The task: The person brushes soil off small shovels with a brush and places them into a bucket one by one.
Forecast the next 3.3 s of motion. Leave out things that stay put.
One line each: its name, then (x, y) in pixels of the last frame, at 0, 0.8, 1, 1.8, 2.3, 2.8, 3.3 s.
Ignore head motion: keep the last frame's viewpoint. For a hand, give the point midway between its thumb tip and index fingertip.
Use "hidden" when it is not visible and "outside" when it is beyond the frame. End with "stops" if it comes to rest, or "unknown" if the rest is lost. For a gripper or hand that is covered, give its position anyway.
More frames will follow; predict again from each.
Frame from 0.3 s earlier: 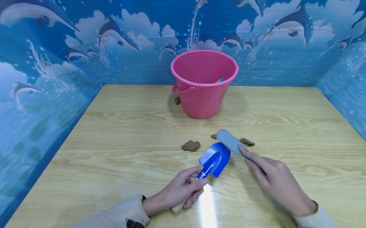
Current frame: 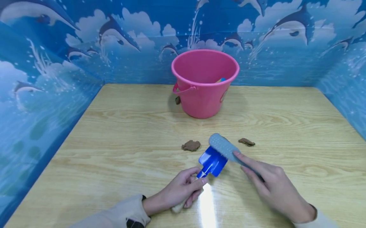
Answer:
gray-blue brush: (234, 154) (234, 154) (222, 167) (225, 166) (240, 150) (260, 143) (286, 152)
right hand: (238, 162) (238, 161) (228, 172) (231, 171) (243, 159) (262, 150) (289, 156)

